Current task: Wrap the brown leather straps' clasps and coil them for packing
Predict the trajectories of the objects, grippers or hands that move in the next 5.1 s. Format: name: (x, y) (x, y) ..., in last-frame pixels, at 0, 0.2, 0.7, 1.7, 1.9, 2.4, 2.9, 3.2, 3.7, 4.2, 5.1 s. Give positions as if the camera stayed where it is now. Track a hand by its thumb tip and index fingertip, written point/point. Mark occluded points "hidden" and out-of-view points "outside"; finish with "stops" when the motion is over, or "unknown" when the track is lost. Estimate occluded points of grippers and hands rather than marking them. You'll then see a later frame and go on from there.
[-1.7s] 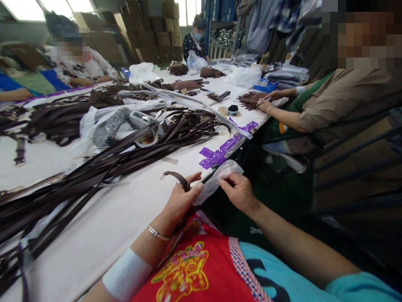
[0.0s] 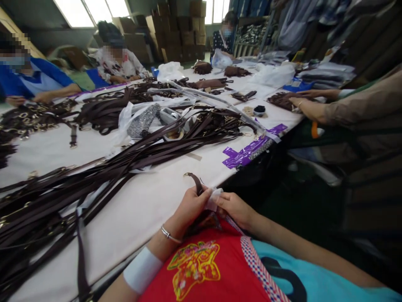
brown leather strap with gold clasps: (199, 188) (205, 200) (233, 198) (241, 201) (234, 205) (234, 200) (234, 200) (234, 203) (232, 203) stops
long translucent white sleeve: (214, 200) (227, 201) (243, 184) (246, 187) (263, 177) (253, 185) (249, 190) (245, 186) (237, 188) (237, 190) (236, 194)
left hand: (214, 190)/(211, 197) (211, 181)/(214, 186) (242, 204)/(241, 207) (243, 203)/(242, 215) (230, 220)/(226, 220) (232, 206)/(225, 219) (237, 203)/(231, 215) (238, 211)/(233, 220) (233, 211)/(227, 222) (230, 216)/(224, 220) (236, 210)/(236, 214)
right hand: (214, 197)/(216, 210) (225, 198)/(227, 205) (244, 179)/(244, 185) (243, 187)/(245, 198) (259, 177)/(261, 185) (248, 185)/(247, 197) (242, 192)/(240, 206) (243, 190)/(241, 201) (240, 195)/(238, 194) (241, 195)/(242, 202) (239, 207)/(240, 214)

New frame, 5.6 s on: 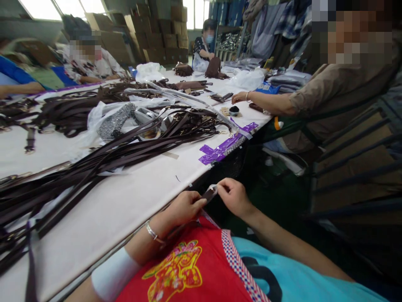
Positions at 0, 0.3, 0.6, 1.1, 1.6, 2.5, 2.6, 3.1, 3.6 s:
brown leather strap with gold clasps: (207, 196) (177, 191) (201, 128) hidden hidden outside (141, 18) hidden hidden
long translucent white sleeve: (214, 189) (237, 187) (258, 182) (258, 162) (268, 170) (267, 174) (276, 171) (259, 165) (212, 149)
left hand: (206, 203)/(203, 211) (154, 204)/(160, 196) (219, 112)/(207, 105) unknown
right hand: (220, 185)/(218, 190) (251, 180)/(250, 183) (248, 156)/(245, 159) (282, 114)/(278, 122) outside (292, 24)/(297, 18) (289, 57)/(292, 52) (258, 58)/(261, 59) unknown

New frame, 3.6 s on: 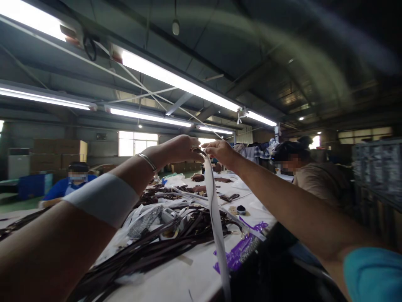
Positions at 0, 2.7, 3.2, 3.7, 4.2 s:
brown leather strap with gold clasps: (202, 156) (204, 198) (202, 223) (178, 281) outside
long translucent white sleeve: (217, 226) (205, 199) (206, 226) (182, 286) outside
right hand: (206, 152)/(204, 154) (218, 202)/(218, 205) unknown

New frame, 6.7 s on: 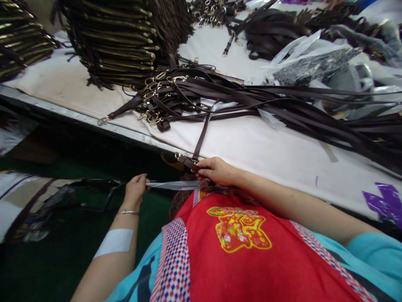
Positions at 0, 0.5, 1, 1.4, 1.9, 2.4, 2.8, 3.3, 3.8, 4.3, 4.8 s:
brown leather strap with gold clasps: (193, 166) (213, 179) (243, 187) (230, 192) (205, 193) (201, 196) (198, 192) (209, 187) (199, 188) (205, 187) (207, 184)
long translucent white sleeve: (173, 185) (182, 182) (194, 178) (209, 184) (189, 185) (176, 183) (180, 180) (175, 204) (184, 193) (191, 193) (192, 188)
right hand: (199, 174)/(195, 176) (215, 181)/(212, 182) (250, 187)/(250, 184) (223, 175)/(222, 178) (193, 185)/(190, 181) (190, 162)/(191, 169) (186, 173)/(189, 176) (191, 176)/(195, 178) (191, 168)/(205, 179) (193, 160)/(203, 168) (202, 183)/(203, 185)

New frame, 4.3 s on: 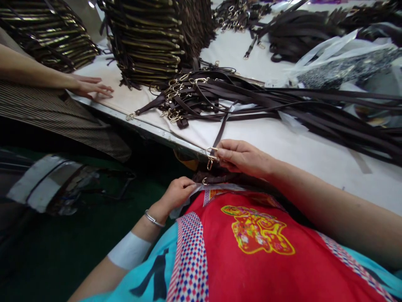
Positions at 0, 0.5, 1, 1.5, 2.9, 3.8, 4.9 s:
brown leather strap with gold clasps: (223, 178) (221, 180) (216, 173) (198, 167) (246, 165) (266, 172) (256, 204)
long translucent white sleeve: (204, 188) (205, 183) (206, 183) (215, 189) (245, 186) (300, 200) (298, 203)
left hand: (197, 186)/(198, 189) (200, 178)/(198, 185) (210, 187)/(209, 183) (218, 190)/(217, 184) (249, 182)/(252, 173) (295, 183)/(291, 184) (281, 210)/(312, 211)
right hand: (214, 151)/(222, 161) (217, 178)/(216, 181) (201, 158)/(200, 159) (161, 143)/(156, 132) (267, 190)/(270, 201) (324, 197)/(294, 196) (304, 206)/(298, 208)

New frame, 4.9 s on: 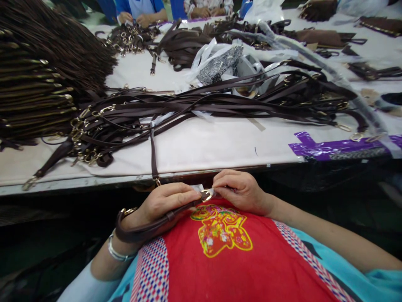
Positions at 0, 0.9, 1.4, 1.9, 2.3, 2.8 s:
brown leather strap with gold clasps: (170, 218) (180, 191) (180, 193) (186, 184) stops
long translucent white sleeve: (206, 192) (212, 191) (214, 193) (224, 189) (216, 187) (216, 192)
left hand: (191, 209)/(207, 198) (201, 187)/(202, 185) (203, 191)/(204, 185) (210, 183)/(214, 184) (206, 181)/(208, 181) (210, 184)/(214, 185)
right hand: (217, 189)/(213, 193) (217, 186)/(212, 185) (218, 183)/(215, 188) (219, 170)/(214, 173) (219, 184)/(219, 192) (216, 185)/(213, 190)

